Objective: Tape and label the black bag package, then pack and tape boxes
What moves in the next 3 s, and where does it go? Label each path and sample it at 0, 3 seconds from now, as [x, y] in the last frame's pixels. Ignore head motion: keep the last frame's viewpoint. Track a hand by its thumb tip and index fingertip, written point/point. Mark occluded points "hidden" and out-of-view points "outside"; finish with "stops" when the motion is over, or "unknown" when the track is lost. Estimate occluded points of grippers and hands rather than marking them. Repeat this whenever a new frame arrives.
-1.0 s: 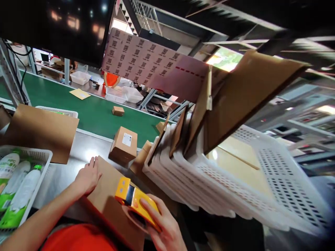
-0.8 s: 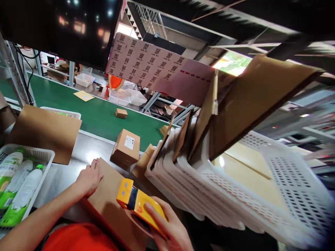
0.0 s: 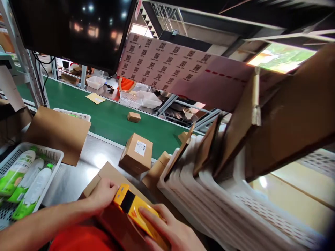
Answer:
left hand: [122, 185]/[116, 194] [114, 165]/[102, 177]

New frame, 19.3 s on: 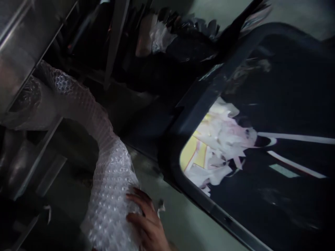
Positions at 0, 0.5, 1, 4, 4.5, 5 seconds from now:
bubble wrap sheet: [107, 178] [111, 189] [134, 240] hidden hidden hidden
right hand: [132, 216]/[127, 218] [146, 226]/[138, 229] [166, 245]/[151, 241] unknown

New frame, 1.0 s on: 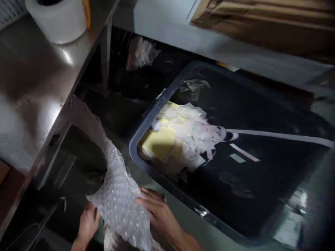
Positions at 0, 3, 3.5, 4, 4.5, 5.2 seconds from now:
left hand: [99, 202]/[98, 205] outside unknown

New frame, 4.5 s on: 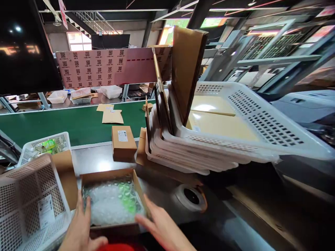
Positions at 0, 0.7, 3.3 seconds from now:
brown cardboard box: [111, 202] [113, 195] [127, 209]
left hand: [95, 234]/[86, 197] [110, 200]/[98, 170] [107, 182]/[104, 173]
right hand: [138, 213]/[141, 191] [127, 198]/[131, 179] [187, 200]/[197, 184]

